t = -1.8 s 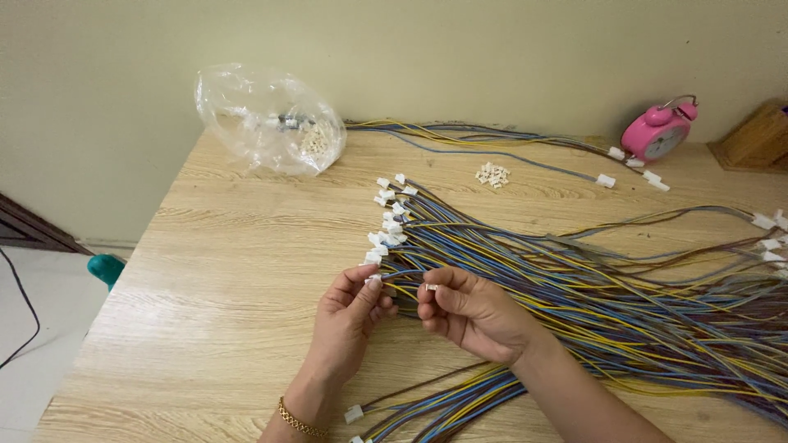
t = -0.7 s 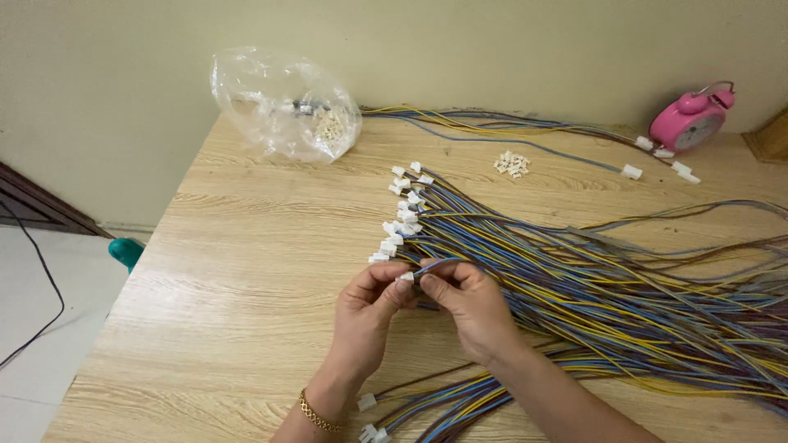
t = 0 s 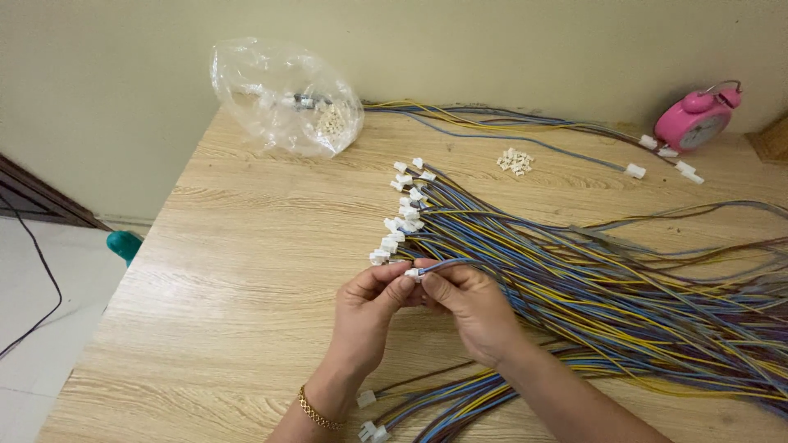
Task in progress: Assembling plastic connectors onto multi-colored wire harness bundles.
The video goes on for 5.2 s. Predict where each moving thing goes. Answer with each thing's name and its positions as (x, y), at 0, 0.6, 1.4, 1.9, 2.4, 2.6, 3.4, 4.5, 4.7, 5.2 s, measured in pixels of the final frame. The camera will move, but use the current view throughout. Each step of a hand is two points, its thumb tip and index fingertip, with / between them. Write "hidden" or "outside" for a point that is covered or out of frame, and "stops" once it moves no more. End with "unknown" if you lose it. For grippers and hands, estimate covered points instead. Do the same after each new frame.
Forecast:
wire harness with white connector: (414, 273) (415, 275) (418, 278) (424, 286) (387, 267) (385, 271) (392, 264) (404, 269) (408, 270) (415, 276)
left hand: (407, 280)/(411, 270) (412, 285)/(414, 274) (411, 284)/(415, 273) (417, 294)/(421, 283) (381, 272)/(384, 264) (379, 275)/(382, 266) (386, 269)/(390, 261) (397, 272)/(400, 261) (400, 275)/(403, 263) (409, 284)/(410, 273)
right hand: (429, 280)/(421, 268) (432, 276)/(423, 271) (432, 282)/(422, 283) (436, 293)/(429, 288) (519, 199)/(516, 191) (525, 185)/(527, 178) (507, 196)/(511, 204) (426, 287)/(417, 284) (431, 279)/(424, 274) (429, 281)/(426, 281)

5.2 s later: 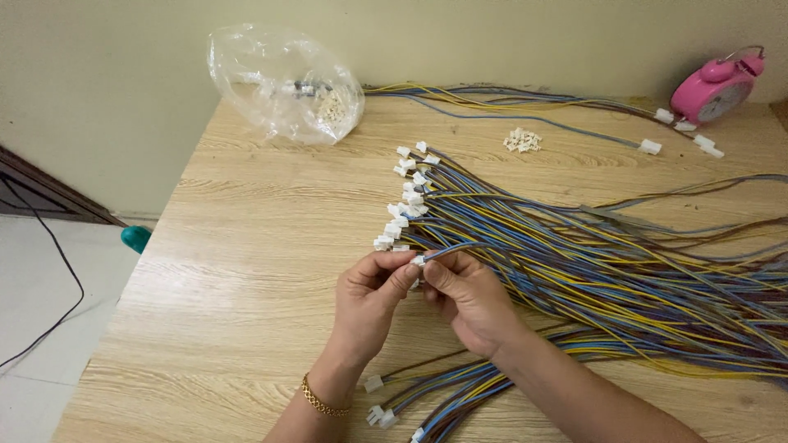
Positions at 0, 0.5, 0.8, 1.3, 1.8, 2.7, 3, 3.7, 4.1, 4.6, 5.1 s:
wire harness with white connector: (419, 261) (417, 260) (417, 263) (416, 263) (416, 266) (386, 249) hidden hidden hidden hidden hidden
wire harness with white connector: (373, 383) (373, 383) (373, 383) (373, 383) (373, 383) (373, 383) (367, 379) (396, 254) stops
left hand: (412, 270)/(413, 258) (409, 266)/(412, 256) (411, 270)/(413, 260) (410, 269)/(412, 262) (411, 271)/(415, 265) (379, 253)/(378, 243) (375, 261)/(369, 243) (392, 253)/(400, 238) (395, 253)/(406, 250) (399, 253)/(408, 251) (389, 258)/(394, 253)
right hand: (433, 266)/(430, 266) (441, 260)/(427, 260) (433, 266)/(422, 265) (433, 271)/(419, 267) (431, 273)/(418, 270) (429, 315)/(428, 308) (435, 357)/(440, 346) (441, 262)/(431, 266) (436, 266)/(437, 279) (433, 261)/(437, 267) (504, 144)/(501, 139)

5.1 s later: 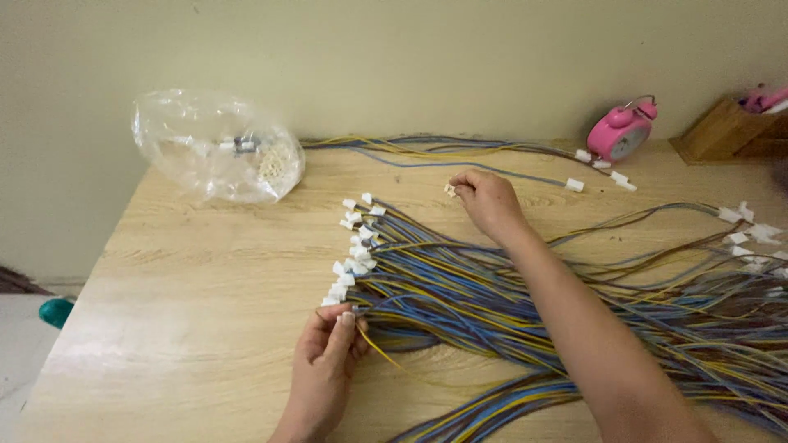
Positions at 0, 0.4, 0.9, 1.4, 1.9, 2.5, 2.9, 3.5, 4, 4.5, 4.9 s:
wire harness with white connector: (350, 315) (351, 318) (350, 310) (355, 321) (366, 323) (368, 325) (363, 325) (363, 326) (367, 332) (341, 322) (345, 324)
small white plastic clip: hidden hidden (443, 258) (387, 333) hidden hidden hidden hidden hidden hidden hidden
left hand: (346, 318)/(352, 311) (350, 321)/(353, 312) (345, 313)/(352, 304) (348, 323)/(353, 308) (362, 329)/(365, 317) (368, 332)/(372, 322) (361, 330)/(364, 319) (360, 333)/(363, 320) (364, 338)/(368, 325) (335, 330)/(340, 320) (339, 330)/(345, 319)
right hand: (453, 192)/(450, 187) (446, 185)/(448, 182) (452, 254)/(439, 252) (393, 334)/(385, 329) (390, 316)/(386, 312) (380, 321)/(376, 316) (385, 322)/(377, 318) (382, 327)/(376, 321) (380, 341)/(370, 340) (457, 205)/(456, 199) (448, 202)/(453, 201)

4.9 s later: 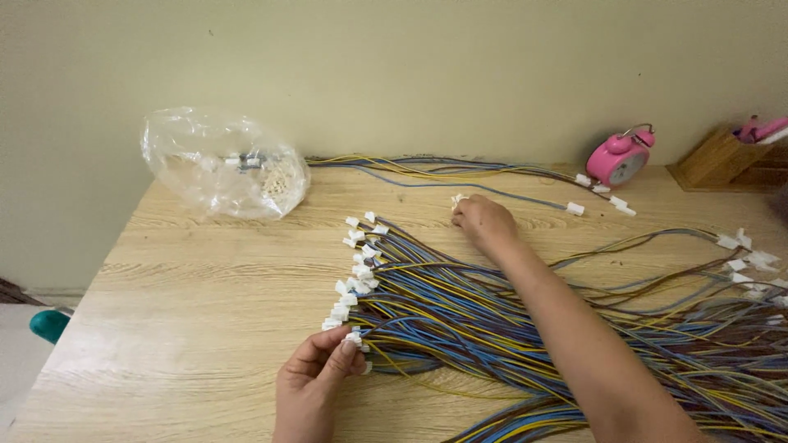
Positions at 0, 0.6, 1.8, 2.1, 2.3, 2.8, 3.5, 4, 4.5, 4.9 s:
wire harness with white connector: (353, 338) (354, 336) (358, 324) (364, 326) (367, 328) (369, 330) (370, 334) (371, 337) (352, 320) hidden
left hand: (348, 345)/(352, 333) (347, 343)/(352, 331) (350, 333)/(354, 321) (355, 334)/(358, 321) (359, 336)/(362, 325) (361, 339)/(364, 327) (364, 345)/(366, 332) (364, 347)/(367, 334) (348, 327)/(350, 316) (326, 363)/(322, 343)
right hand: (453, 217)/(458, 216) (462, 221)/(457, 216) (372, 389)/(363, 392) (391, 334)/(378, 327) (390, 331)/(379, 324) (387, 333)/(377, 326) (381, 340)/(372, 336) (389, 339)/(378, 346) (380, 366)/(378, 362) outside/(394, 438)

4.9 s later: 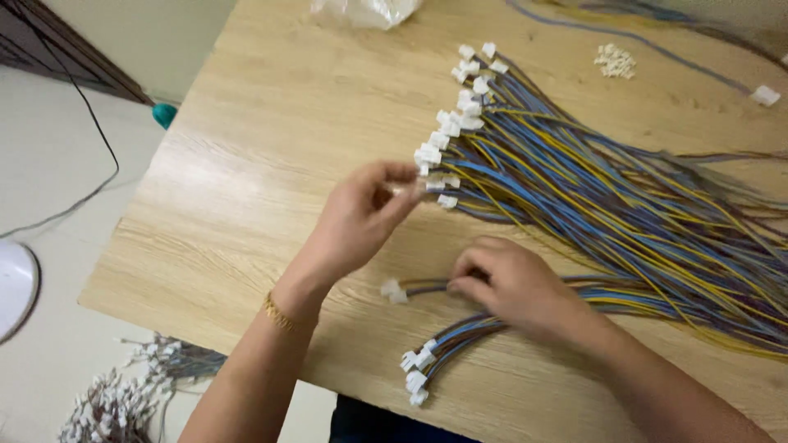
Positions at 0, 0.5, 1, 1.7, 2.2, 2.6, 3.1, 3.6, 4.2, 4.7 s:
wire harness with white connector: (393, 290) (456, 177) (456, 171) (441, 173) (443, 170) (451, 160) (449, 157) (459, 167) stops
left hand: (416, 192)/(414, 175) (440, 181)/(448, 170) (442, 173)/(450, 170) (428, 182)/(434, 172) (429, 176)/(436, 169) (438, 168)/(446, 167) (438, 166)/(443, 158) (450, 173)/(453, 166) (455, 180)/(457, 174) (450, 178)/(453, 172)
right hand: (452, 290)/(460, 281) (511, 212)/(519, 209) (492, 180)/(491, 179) (604, 94)/(609, 87) (603, 97)/(604, 90) (605, 91)/(612, 93) (470, 197)/(459, 186) (477, 180)/(467, 179) (476, 178)/(466, 171) (479, 178)/(467, 180)

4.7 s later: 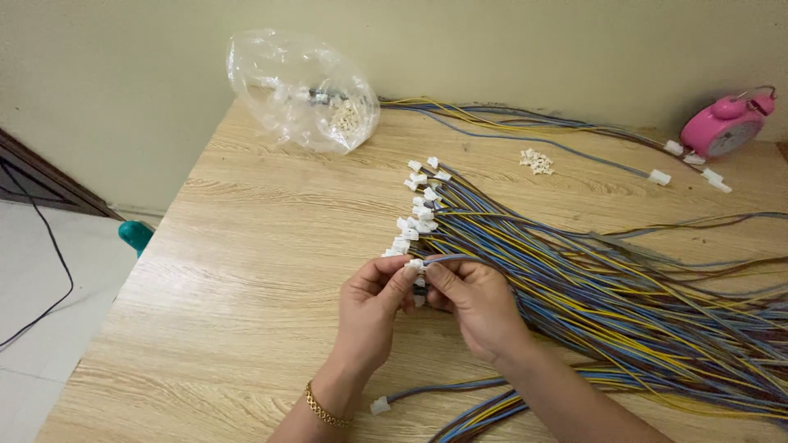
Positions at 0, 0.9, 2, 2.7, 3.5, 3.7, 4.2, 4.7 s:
wire harness with white connector: (416, 265) (396, 266) (395, 267) (407, 258) (413, 256) (411, 258) (418, 264) (419, 267)
left hand: (410, 271)/(412, 264) (389, 272)/(391, 265) (389, 274)/(391, 265) (398, 263)/(403, 255) (405, 261)/(410, 250) (405, 262)/(410, 251) (410, 269)/(415, 259) (413, 272)/(418, 265)
right hand: (435, 268)/(426, 269) (539, 179)/(541, 172) (536, 188)/(537, 185) (491, 244)/(480, 232) (429, 271)/(422, 262) (431, 270)/(425, 259) (434, 277)/(430, 262) (432, 278)/(428, 265)

